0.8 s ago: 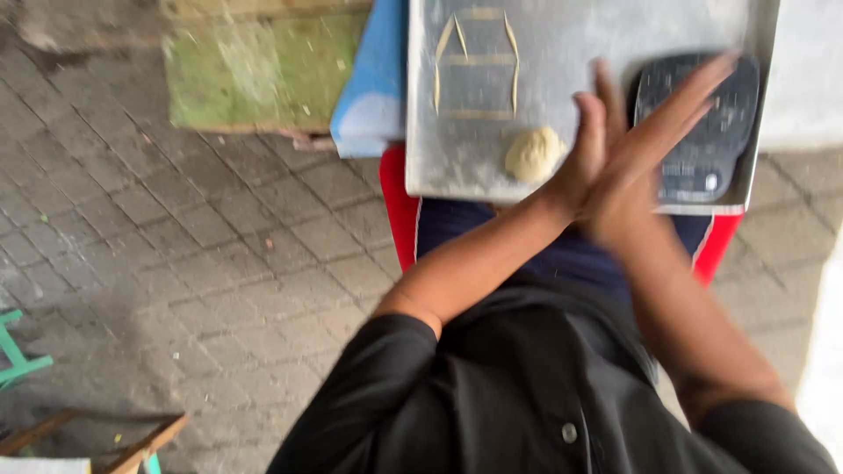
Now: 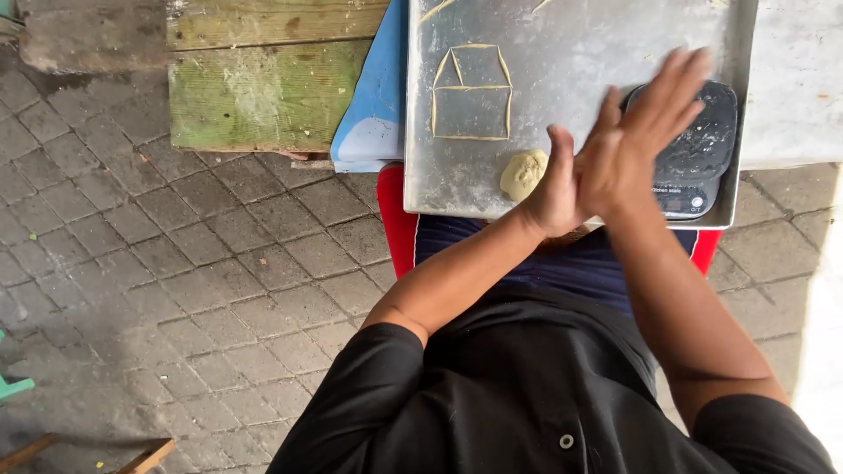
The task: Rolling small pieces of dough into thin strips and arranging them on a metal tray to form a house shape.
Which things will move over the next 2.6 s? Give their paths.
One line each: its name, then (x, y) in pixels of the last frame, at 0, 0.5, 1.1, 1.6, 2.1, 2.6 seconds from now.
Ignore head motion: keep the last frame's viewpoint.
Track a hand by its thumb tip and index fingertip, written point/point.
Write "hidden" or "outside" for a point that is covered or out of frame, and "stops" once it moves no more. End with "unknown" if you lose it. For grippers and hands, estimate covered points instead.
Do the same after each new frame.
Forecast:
thin dough strip: hidden (557, 170) (537, 130) (516, 76) (525, 75) (526, 81)
left hand: (546, 114)/(640, 74) (501, 106)/(600, 85) (452, 128)/(507, 114) (422, 169)/(456, 158) (432, 171)/(457, 159) (432, 171)/(454, 159)
right hand: (614, 103)/(691, 44) (623, 125)/(619, 111) (539, 119)/(545, 100) (525, 65)/(537, 55) (532, 80)/(536, 72) (532, 75)/(537, 73)

